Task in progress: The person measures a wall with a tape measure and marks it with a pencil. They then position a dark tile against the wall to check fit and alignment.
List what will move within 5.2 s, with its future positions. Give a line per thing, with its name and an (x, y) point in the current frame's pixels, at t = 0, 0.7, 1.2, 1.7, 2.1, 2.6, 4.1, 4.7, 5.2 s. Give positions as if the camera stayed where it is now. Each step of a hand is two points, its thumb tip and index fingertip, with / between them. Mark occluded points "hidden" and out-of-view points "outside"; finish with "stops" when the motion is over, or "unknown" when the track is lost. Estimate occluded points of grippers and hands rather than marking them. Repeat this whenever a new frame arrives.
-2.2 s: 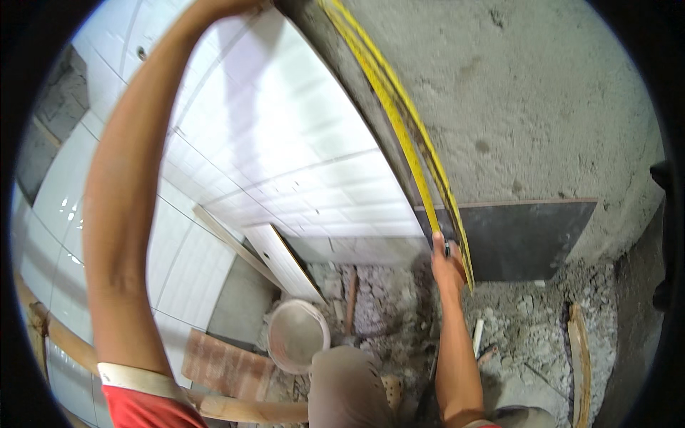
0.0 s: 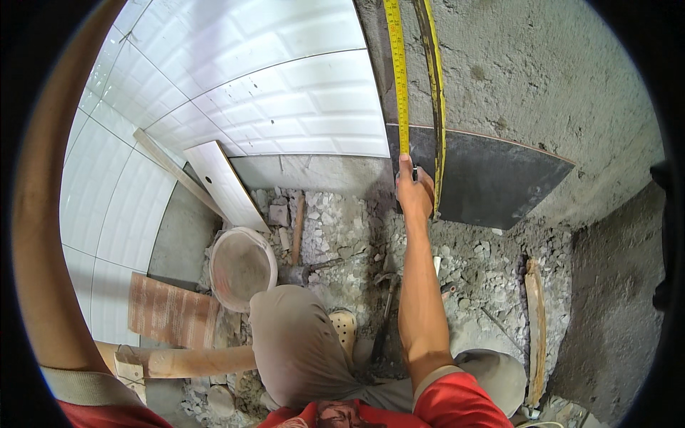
yellow tape measure: (399, 70) (400, 82) outside outside outside (174, 19) hidden hidden hidden
right hand: (404, 155)/(419, 174) (404, 154)/(417, 172) (409, 167)/(412, 187) (406, 180)/(409, 192) (422, 189)/(422, 200) (451, 208)/(451, 216) unknown

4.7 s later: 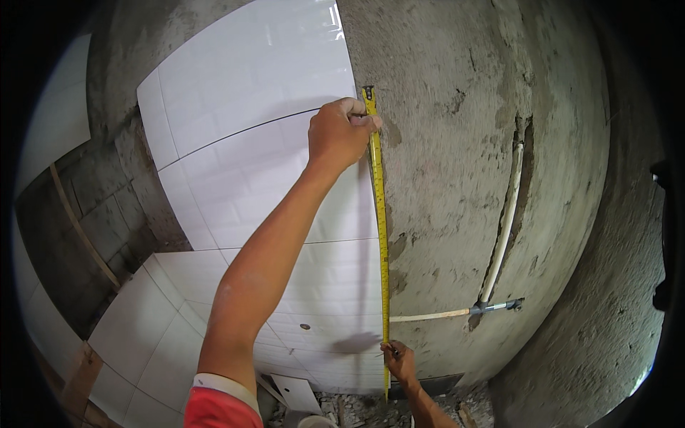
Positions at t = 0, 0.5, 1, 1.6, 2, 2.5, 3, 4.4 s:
dark marking pencil: (395, 352) (400, 345) (399, 342) (398, 338) stops
left hand: (374, 120)/(363, 119) (372, 107)/(367, 91) (360, 86)/(361, 85) (360, 85)/(364, 89) (353, 83)/(363, 90) (359, 89)/(365, 90) stops
right hand: (384, 345)/(386, 345) (393, 339)/(395, 339) (391, 336)/(395, 335) (391, 332)/(396, 331) stops

